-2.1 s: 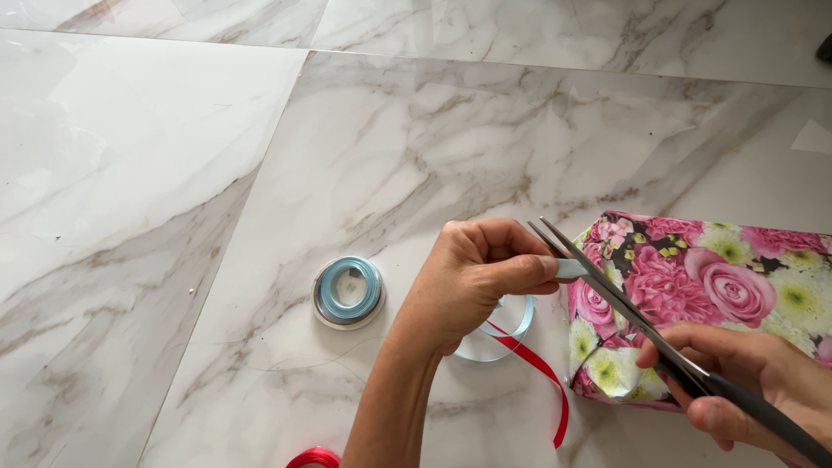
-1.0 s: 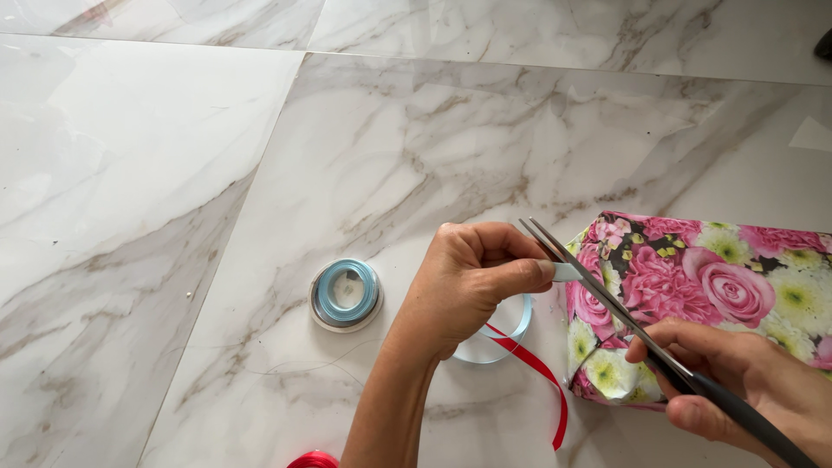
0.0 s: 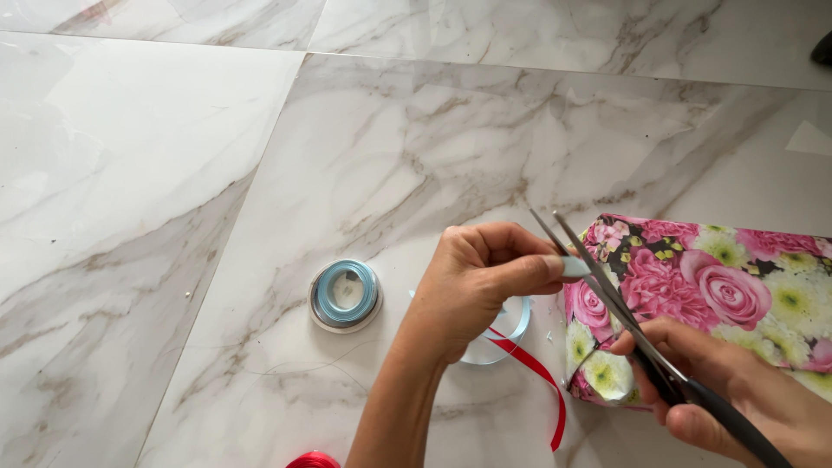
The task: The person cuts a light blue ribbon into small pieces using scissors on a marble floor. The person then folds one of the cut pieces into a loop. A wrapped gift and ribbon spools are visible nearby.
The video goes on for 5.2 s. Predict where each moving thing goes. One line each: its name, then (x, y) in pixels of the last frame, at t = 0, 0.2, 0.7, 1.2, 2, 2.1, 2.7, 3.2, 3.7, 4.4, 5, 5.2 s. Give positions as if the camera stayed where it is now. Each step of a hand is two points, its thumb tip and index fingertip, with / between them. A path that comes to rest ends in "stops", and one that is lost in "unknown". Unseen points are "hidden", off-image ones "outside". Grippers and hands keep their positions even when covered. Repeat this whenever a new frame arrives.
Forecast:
black and pink scissors: (646, 347) (639, 337) (609, 327) (596, 319) (595, 319) (594, 316) (596, 318) (598, 320) (599, 321) (600, 321) (606, 322) (610, 323)
light blue ribbon strip: (573, 266) (571, 244) (578, 230) (572, 227) (565, 222) (570, 223) (574, 224) (577, 227) (577, 227) (574, 226) (577, 225) (583, 223)
left hand: (552, 261)/(559, 258) (552, 240)/(557, 244) (564, 230)/(575, 235) (559, 228)/(566, 236) (550, 225)/(558, 232) (554, 229)/(560, 235) (558, 228)/(569, 235) (562, 230)/(569, 239) (560, 228)/(568, 235) (557, 227)/(567, 234) (564, 228)/(573, 230) (565, 229)/(572, 235)
right hand: (668, 414)/(630, 357) (648, 397)/(617, 347) (600, 365)/(582, 324) (586, 355)/(568, 320) (582, 352)/(571, 319) (586, 356)/(569, 322) (589, 361)/(565, 322) (589, 362)/(569, 321) (590, 363)/(572, 322) (590, 363)/(578, 325) (583, 364)/(584, 329) (591, 375)/(587, 328)

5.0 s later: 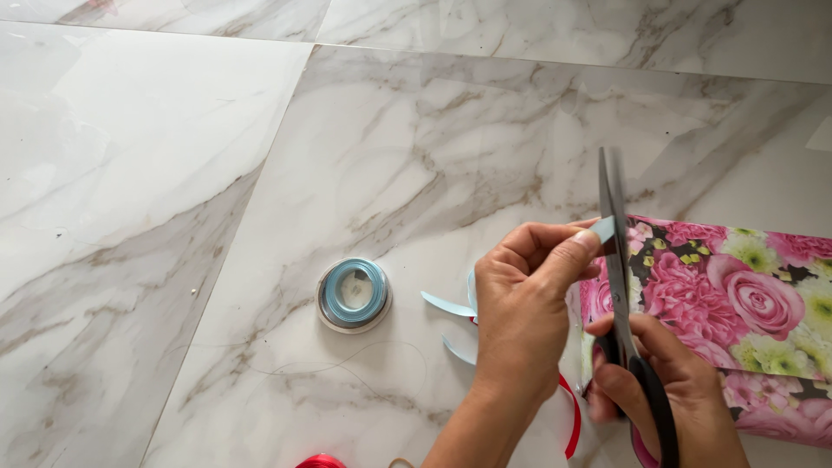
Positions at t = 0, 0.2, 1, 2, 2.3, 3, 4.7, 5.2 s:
black and pink scissors: (623, 328) (627, 329) (825, 305) outside outside outside outside outside
light blue ribbon strip: (602, 230) (607, 228) (641, 255) (687, 289) (685, 289) (699, 270) (703, 316) outside
left hand: (587, 232)/(597, 235) (587, 233)/(595, 239) (630, 259)/(637, 254) outside outside outside outside (728, 203)/(693, 223)
right hand: (598, 371)/(598, 335) (607, 383)/(602, 333) (779, 363)/(812, 301) outside outside outside outside unknown

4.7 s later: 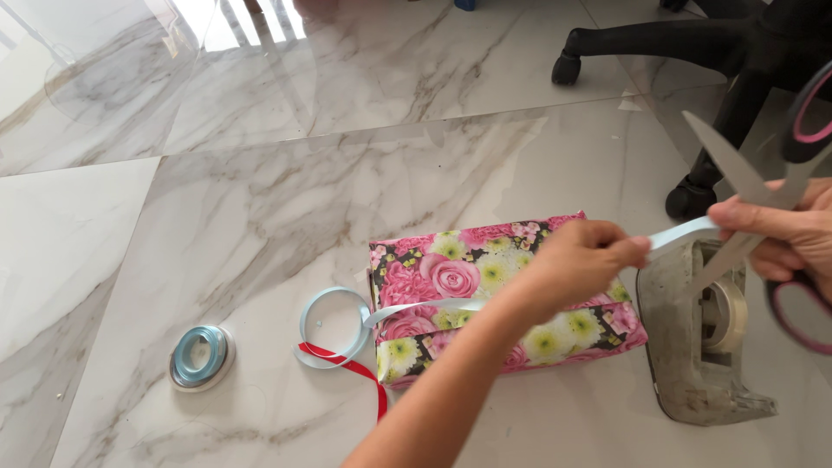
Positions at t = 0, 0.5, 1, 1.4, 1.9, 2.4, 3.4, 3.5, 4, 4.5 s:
black and pink scissors: (770, 208) (741, 227) (712, 246) (688, 262) (638, 301) (669, 290) (676, 320) (678, 322) (683, 311) (693, 307)
light blue ribbon strip: (474, 304) (566, 227) (592, 209) (562, 216) (595, 256) (606, 257) (651, 255) (650, 256) (637, 256) (644, 253)
left hand: (649, 240)/(637, 261) (421, 226)/(415, 243) (380, 234)/(383, 242) (510, 237)/(518, 244) (587, 257)/(592, 259) (582, 266)/(581, 270) (624, 272)/(615, 274) (627, 275)/(622, 289) (623, 267)/(619, 287) (630, 272)/(626, 292)

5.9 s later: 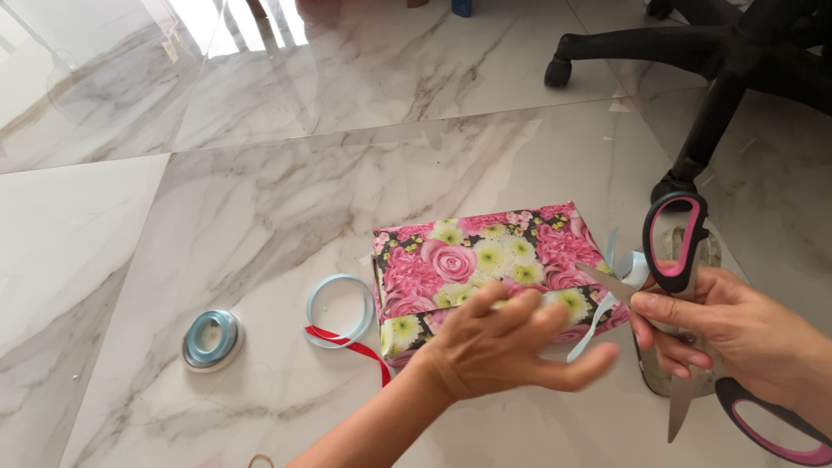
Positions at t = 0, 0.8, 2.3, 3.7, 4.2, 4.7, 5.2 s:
black and pink scissors: (680, 333) (675, 328) (668, 329) (681, 339) (692, 326) (745, 279) (773, 247)
light blue ribbon strip: (620, 286) (612, 277) (620, 269) (631, 295) (626, 283) (673, 264) (651, 173)
left hand: (547, 328)/(596, 352) (612, 252)/(597, 250) (607, 313)/(602, 330) (588, 307)/(569, 331) (608, 329)/(596, 345) (578, 340)/(567, 357) (514, 273)/(518, 288)
right hand: (643, 298)/(650, 328) (626, 315)/(640, 334) (643, 297)/(639, 317) (653, 316)/(649, 337) (671, 288)/(639, 266) (728, 237)/(702, 240) (740, 217)/(724, 230)

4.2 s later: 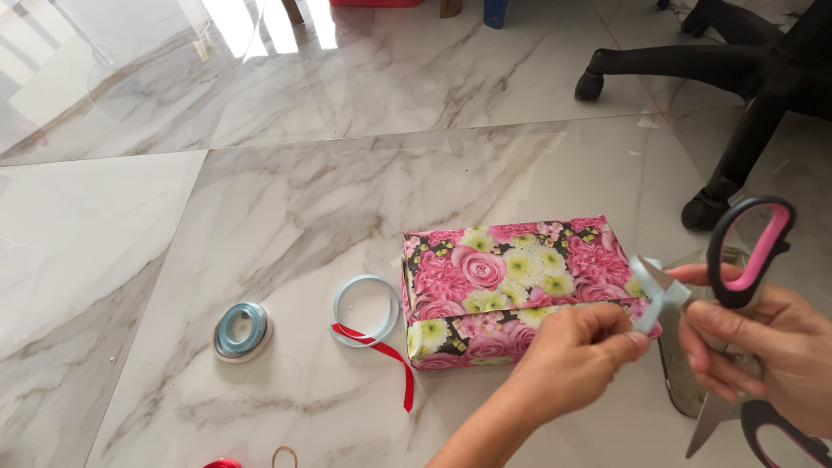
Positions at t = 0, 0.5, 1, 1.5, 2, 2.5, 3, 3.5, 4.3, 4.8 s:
black and pink scissors: (728, 344) (785, 300) (816, 269) (814, 210) (672, 350) (690, 347) (671, 343) (688, 311) (745, 294) (786, 288)
light blue ribbon strip: (660, 296) (710, 280) (690, 186) (674, 259) (630, 295) (615, 280) (624, 286) (626, 301) (573, 269) (533, 257)
left hand: (643, 341)/(628, 357) (609, 350)/(597, 367) (545, 280)/(548, 295) (515, 267)/(521, 277) (609, 314)/(612, 336) (596, 301)/(606, 317) (606, 307)/(607, 328) (616, 340)/(609, 368) (413, 276)/(406, 311) (394, 276)/(399, 293)
right hand: (707, 304)/(673, 280) (768, 256)/(740, 258) (780, 235)/(762, 248) (712, 273)/(701, 298) (642, 314)/(640, 347) (664, 301)/(644, 318) (637, 306)/(634, 330) (646, 284)/(643, 294) (707, 271)/(711, 286) (744, 246)/(741, 246)

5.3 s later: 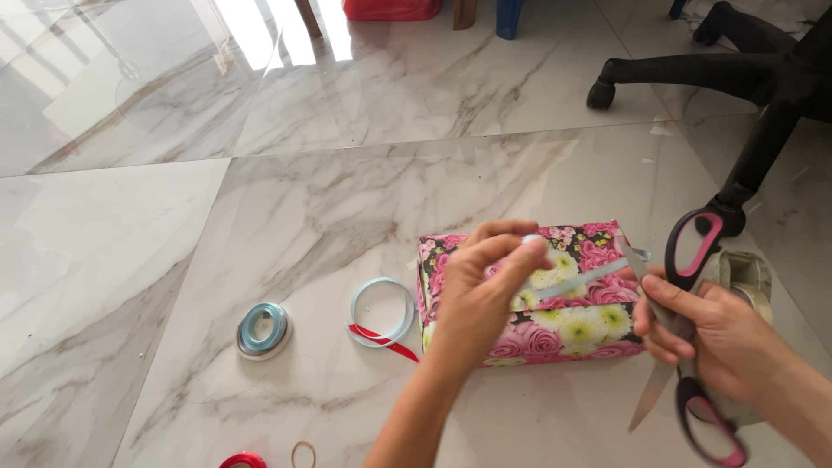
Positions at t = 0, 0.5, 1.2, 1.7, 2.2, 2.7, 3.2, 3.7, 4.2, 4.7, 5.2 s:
black and pink scissors: (676, 328) (657, 346) (678, 339) (703, 336) (710, 340) (738, 320) (754, 312) (737, 290) (715, 332) (695, 315) (708, 354)
light blue ribbon strip: (585, 277) (585, 285) (614, 289) (633, 288) (635, 288) (652, 285) (648, 288) (625, 299) (591, 278) (623, 300) (564, 266)
left hand: (532, 254)/(544, 273) (550, 258)/(558, 276) (595, 302)/(598, 318) (604, 296)/(600, 305) (609, 282)/(605, 283) (604, 310)/(602, 322) (564, 344)/(561, 359) (522, 330)/(514, 342) (539, 285)/(535, 294) (582, 328)/(583, 345) (496, 253)/(507, 261)
right hand: (654, 281)/(638, 301) (621, 313)/(607, 305) (644, 293)/(625, 298) (672, 292)/(649, 290) (677, 338)/(656, 314) (704, 272)/(692, 277) (727, 263)/(713, 266) (707, 286)/(711, 284) (666, 310)/(670, 317) (658, 290)/(651, 293) (654, 349)/(659, 344)

